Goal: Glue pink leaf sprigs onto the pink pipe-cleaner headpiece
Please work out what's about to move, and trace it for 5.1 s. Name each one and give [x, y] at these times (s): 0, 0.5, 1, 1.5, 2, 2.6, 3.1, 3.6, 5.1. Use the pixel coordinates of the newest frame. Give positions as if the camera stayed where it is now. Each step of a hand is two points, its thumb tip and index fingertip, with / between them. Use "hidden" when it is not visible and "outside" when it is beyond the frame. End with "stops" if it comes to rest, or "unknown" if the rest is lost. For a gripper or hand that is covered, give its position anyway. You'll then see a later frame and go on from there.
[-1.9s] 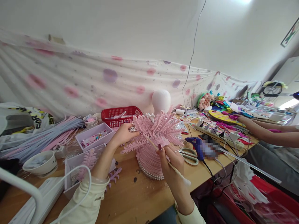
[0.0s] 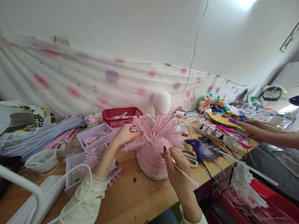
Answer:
wooden stick with white tip: [172, 162] [179, 162] [165, 154] [169, 158] [180, 150] [176, 151] [175, 151] [172, 147] [177, 150]
right hand: [165, 149]/[164, 162] [169, 145]/[164, 157] [161, 143]/[160, 154] [164, 145]/[162, 158] [179, 138]/[170, 145] [173, 139]/[165, 148] [172, 140]/[167, 153] [169, 136]/[162, 146] [173, 138]/[165, 148]

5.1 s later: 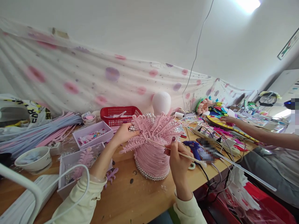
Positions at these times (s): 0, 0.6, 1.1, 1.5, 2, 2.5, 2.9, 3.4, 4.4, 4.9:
wooden stick with white tip: [177, 152] [174, 151] [173, 153] [173, 153] [176, 155] [167, 150] [170, 152] [168, 152] [170, 154] [178, 157]
right hand: [173, 140]/[165, 150] [170, 139]/[162, 149] [170, 140]/[162, 151] [169, 142]/[161, 152] [172, 140]/[162, 149] [164, 138]/[157, 149] [168, 139]/[159, 148] [166, 140]/[159, 150] [167, 142]/[161, 153] [174, 142]/[165, 151]

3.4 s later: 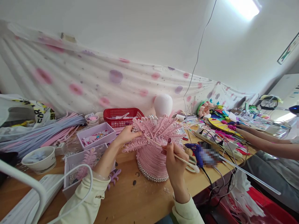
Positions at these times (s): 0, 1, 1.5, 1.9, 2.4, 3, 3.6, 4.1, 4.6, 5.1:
wooden stick with white tip: [171, 154] [173, 155] [181, 158] [173, 155] [186, 163] [190, 169] [187, 165] [169, 157] [173, 160] [171, 161]
left hand: [145, 133]/[143, 129] [146, 132]/[143, 130] [146, 132]/[143, 130] [146, 133]/[144, 131] [139, 130]/[135, 124] [138, 126]/[136, 124] [140, 126]/[136, 121] [144, 136]/[143, 131] [145, 133]/[143, 129] [146, 131]/[143, 129]
right hand: [169, 141]/[161, 151] [170, 143]/[164, 155] [177, 144]/[168, 153] [171, 143]/[163, 154] [184, 149]/[173, 156] [189, 153]/[177, 160] [184, 151]/[174, 159] [165, 147]/[161, 157] [169, 149]/[164, 160] [169, 150]/[165, 162]

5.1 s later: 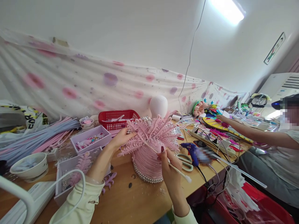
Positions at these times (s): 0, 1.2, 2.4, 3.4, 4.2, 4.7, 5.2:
wooden stick with white tip: [166, 162] [122, 176] stops
pink pipe-cleaner leaf sprig with blue gem: [81, 167] [81, 167] [144, 135] [177, 143] [167, 157] [157, 164] [159, 160]
left hand: [141, 133]/[138, 131] [108, 141]/[109, 137] [148, 133]/[138, 127] [175, 138]/[176, 137] [159, 152]/[157, 155] [146, 177]/[142, 191] [144, 177]/[146, 187]
right hand: [163, 150]/[160, 163] [139, 186]/[127, 172] [154, 183]/[161, 162] [180, 157]/[178, 152] [167, 164]/[168, 168] [154, 165]/[153, 167] [147, 175]/[147, 177]

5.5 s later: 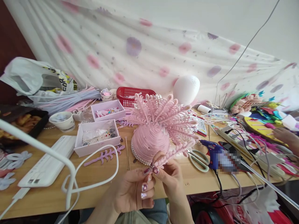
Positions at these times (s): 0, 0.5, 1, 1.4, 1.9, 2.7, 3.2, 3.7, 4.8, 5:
pink pipe-cleaner leaf sprig with blue gem: [172, 154] [181, 153] [182, 173] [181, 153] [172, 154] [195, 130] [181, 134] [181, 132] [187, 140] [188, 139]
left hand: [149, 169]/[149, 181] [157, 166]/[157, 174] [151, 175]/[151, 182] [153, 176]/[162, 177] [159, 167]/[160, 145] [180, 130]/[184, 128] [163, 143]/[167, 135] [166, 140]/[169, 132] [166, 147]/[172, 142] [166, 148]/[171, 144]
right hand: [154, 168]/[155, 169] [159, 163]/[160, 166] [156, 174]/[156, 174] [159, 169]/[158, 166] [159, 162]/[159, 167] [198, 132]/[194, 136] [192, 136]/[188, 135] [195, 129]/[192, 130] [205, 143]/[202, 141] [202, 141]/[197, 139]

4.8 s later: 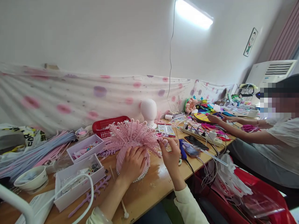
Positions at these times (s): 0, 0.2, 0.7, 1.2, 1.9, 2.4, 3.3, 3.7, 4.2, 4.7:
pink pipe-cleaner leaf sprig with blue gem: [153, 144] [154, 143] [163, 153] [157, 143] [154, 140] [151, 154] [151, 141] [149, 138] stops
left hand: [144, 157]/[147, 151] [143, 157]/[147, 152] [140, 156]/[144, 156] [138, 153]/[139, 153] [129, 148]/[130, 149] [137, 161]/[140, 158] [132, 160]/[137, 158] [138, 151]/[142, 148] [140, 149]/[142, 143] [140, 148]/[141, 142]
right hand: [161, 140]/[160, 140] [160, 140]/[157, 140] [169, 153]/[169, 153] [158, 139]/[156, 141] [162, 138]/[163, 142] [158, 152]/[160, 155] [154, 135]/[153, 136] [153, 134]/[151, 136] [158, 134]/[157, 133] [160, 132]/[158, 134]

